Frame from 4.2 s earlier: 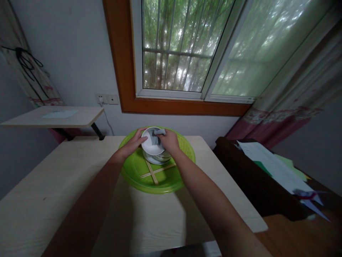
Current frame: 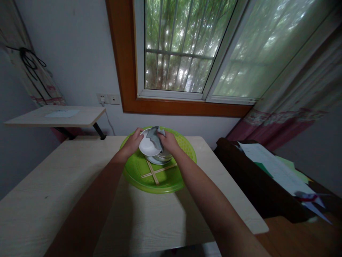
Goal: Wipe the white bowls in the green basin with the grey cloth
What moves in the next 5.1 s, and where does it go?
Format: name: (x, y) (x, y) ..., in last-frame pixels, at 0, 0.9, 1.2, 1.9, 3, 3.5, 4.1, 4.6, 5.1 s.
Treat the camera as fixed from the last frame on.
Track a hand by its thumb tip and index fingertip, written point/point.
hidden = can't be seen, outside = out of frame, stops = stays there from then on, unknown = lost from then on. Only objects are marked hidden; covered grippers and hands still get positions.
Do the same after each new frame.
white bowl: (151, 142) (146, 136) (145, 134) (152, 145) (148, 168) stops
white bowl: (163, 153) (163, 153) (163, 153) (163, 153) (163, 148) (159, 138) (153, 142) (150, 139) (150, 139)
grey cloth: (155, 137) (156, 136) (156, 141) (167, 130) (165, 142) (163, 135) (155, 138) (173, 127) (160, 129)
left hand: (143, 135)/(145, 134) (137, 131)/(139, 129) (136, 130)/(136, 127) (143, 139)/(147, 136) (145, 158)/(149, 160) (150, 152)/(152, 152) (147, 135)/(149, 134) (143, 132)/(142, 133) (143, 132)/(143, 133)
right hand: (157, 133)/(157, 136) (158, 132)/(156, 135) (155, 135)/(155, 138) (169, 131)/(167, 132) (171, 138)/(170, 138) (171, 135)/(167, 130) (162, 136)/(159, 130) (177, 125)/(179, 125) (159, 129)/(157, 130)

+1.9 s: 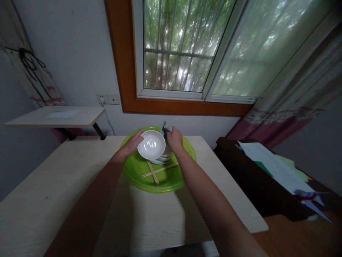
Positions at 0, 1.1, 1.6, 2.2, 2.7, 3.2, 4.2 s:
white bowl: (151, 145) (148, 168) stops
white bowl: (167, 150) (162, 148) (158, 137) (153, 142) (149, 139) (149, 139) (151, 143)
grey cloth: (166, 129) (165, 142) (163, 134) (155, 138) (173, 126) (159, 129) (156, 132)
left hand: (143, 139)/(147, 136) (145, 158)/(149, 160) (150, 152)/(152, 152) (146, 135)/(149, 134) (142, 132)/(142, 133) (142, 132)/(143, 133) (145, 136)/(147, 135)
right hand: (168, 130)/(166, 131) (171, 138)/(169, 138) (170, 135)/(167, 130) (161, 136)/(159, 130) (176, 125)/(178, 124) (159, 129)/(157, 130) (158, 136)/(156, 135)

